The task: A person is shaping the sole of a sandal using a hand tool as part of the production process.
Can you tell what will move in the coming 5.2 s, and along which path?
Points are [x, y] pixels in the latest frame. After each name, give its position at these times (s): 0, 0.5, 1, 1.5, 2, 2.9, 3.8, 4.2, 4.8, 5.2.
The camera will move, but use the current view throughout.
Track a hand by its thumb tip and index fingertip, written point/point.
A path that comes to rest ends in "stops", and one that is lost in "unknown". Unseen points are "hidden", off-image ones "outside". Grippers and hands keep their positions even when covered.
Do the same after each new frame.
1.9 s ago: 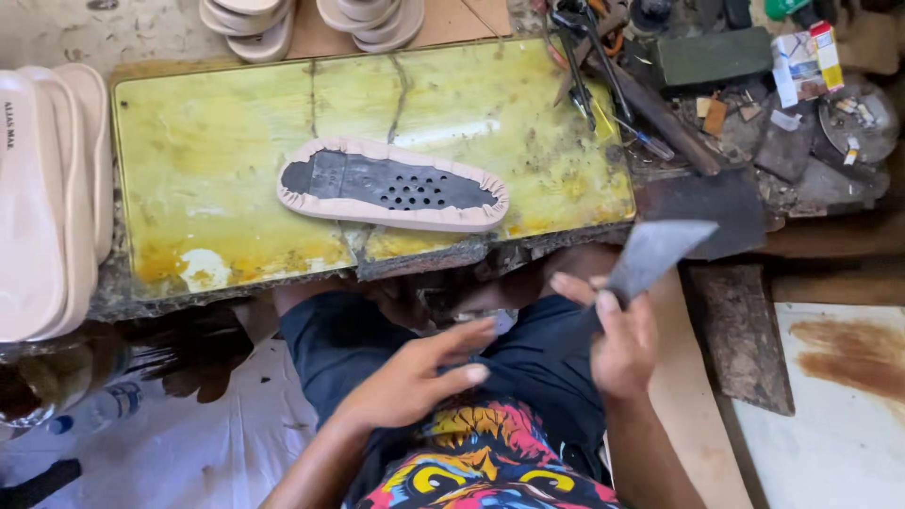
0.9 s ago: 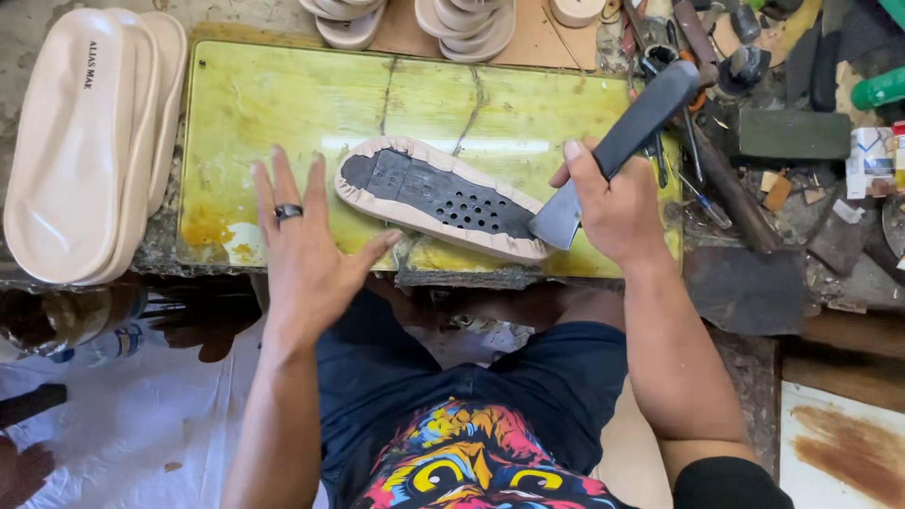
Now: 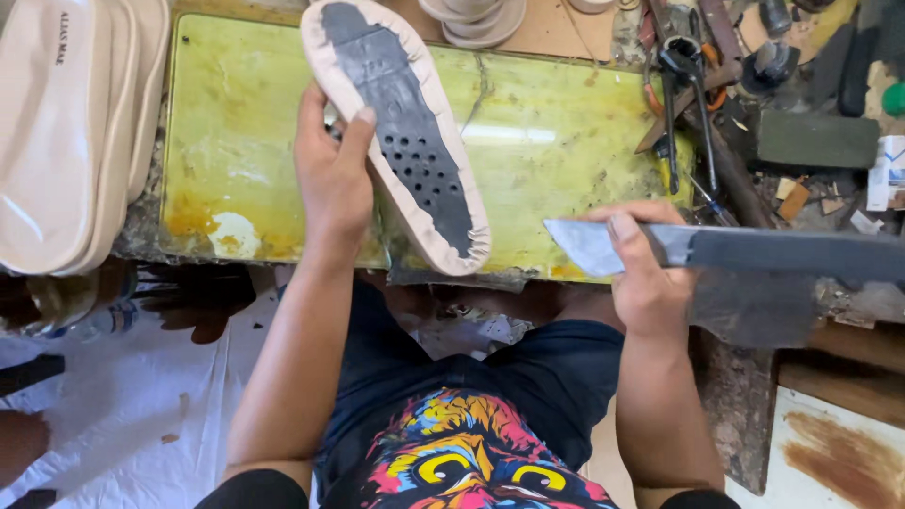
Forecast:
beige sandal sole with black perforated underside: [399, 134] [398, 127] [410, 130] [408, 132] [406, 130] [406, 139] [364, 153] [376, 174] [381, 183] [375, 208]
knife with angled blade and long dark handle: [721, 247] [549, 187] [541, 119] [543, 112] [564, 132] [586, 231] [598, 251] [615, 154] [627, 178] [634, 201]
left hand: [372, 115]/[345, 80] [385, 110]/[324, 68] [392, 106]/[334, 69] [394, 110]/[334, 70] [390, 110]/[332, 72] [386, 112]/[326, 78] [338, 138]/[287, 111] [329, 222]/[236, 167] [405, 243]/[431, 160] [414, 267]/[422, 179]
right hand: [609, 221]/[599, 220] [457, 206]/[460, 205] [460, 151]/[465, 154] [461, 161]/[454, 167] [474, 166]/[469, 174] [489, 219]/[484, 221] [499, 241]/[497, 239] [529, 187]/[512, 193] [529, 198]/[515, 201] [537, 217]/[521, 212]

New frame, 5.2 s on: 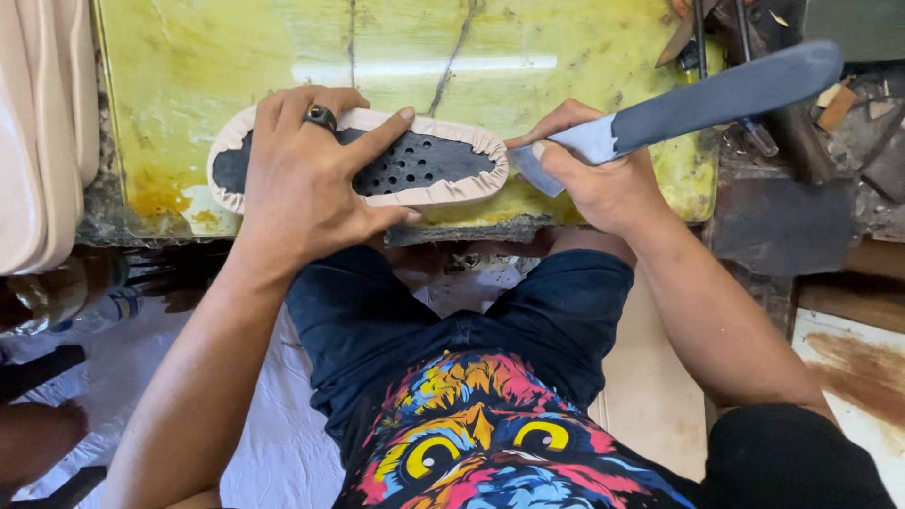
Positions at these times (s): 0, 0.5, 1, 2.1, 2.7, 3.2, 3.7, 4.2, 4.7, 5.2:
beige sandal sole with black perforated underside: [359, 158] [371, 219] [393, 252] [446, 264] [463, 272] [453, 196] [461, 192] [458, 188] [451, 198] [451, 198]
knife with angled blade and long dark handle: [665, 116] [662, 162] [655, 178] [652, 153] [639, 208] [580, 20] [583, 74] [591, 194] [678, 280] [651, 221]
left hand: [413, 222]/[409, 117] [432, 247]/[399, 162] [452, 271]/[388, 199] [430, 246]/[404, 226] [441, 260]/[414, 241] [412, 212]/[394, 180] [407, 81]/[403, 62] [408, 80]/[403, 67] [400, 150]/[367, 82] [622, 305]/[638, 276]
right hand: [547, 149]/[529, 145] [546, 172]/[535, 169] [539, 184]/[536, 183] [514, 157]/[501, 149] [519, 189]/[507, 180] [491, 80]/[477, 86] [485, 108]/[480, 115] [494, 180]/[486, 176] [594, 184]/[592, 165] [671, 157]/[694, 109]

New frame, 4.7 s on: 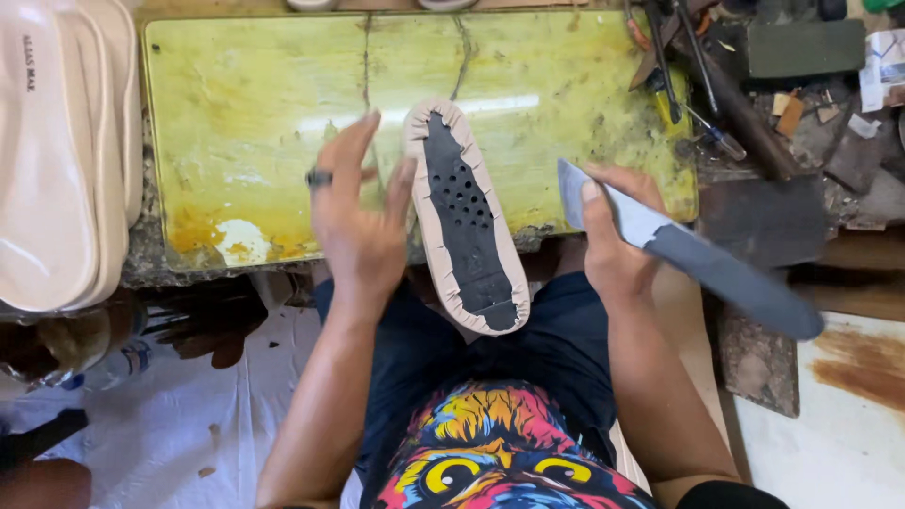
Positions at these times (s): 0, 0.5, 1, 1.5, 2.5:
beige sandal sole with black perforated underside: [465, 216] [465, 216] [465, 216] [464, 219] [414, 274]
knife with angled blade and long dark handle: [676, 245] [646, 203] [848, 136] [864, 110] [864, 110]
left hand: [425, 163]/[390, 112] [629, 289]/[640, 264] [577, 293]/[572, 229] [518, 223]/[448, 148] [349, 358]/[239, 195]
right hand: [591, 184]/[588, 168] [655, 154]/[668, 111] [798, 158]/[844, 123] [846, 179]/[861, 157] [531, 266]/[483, 261]

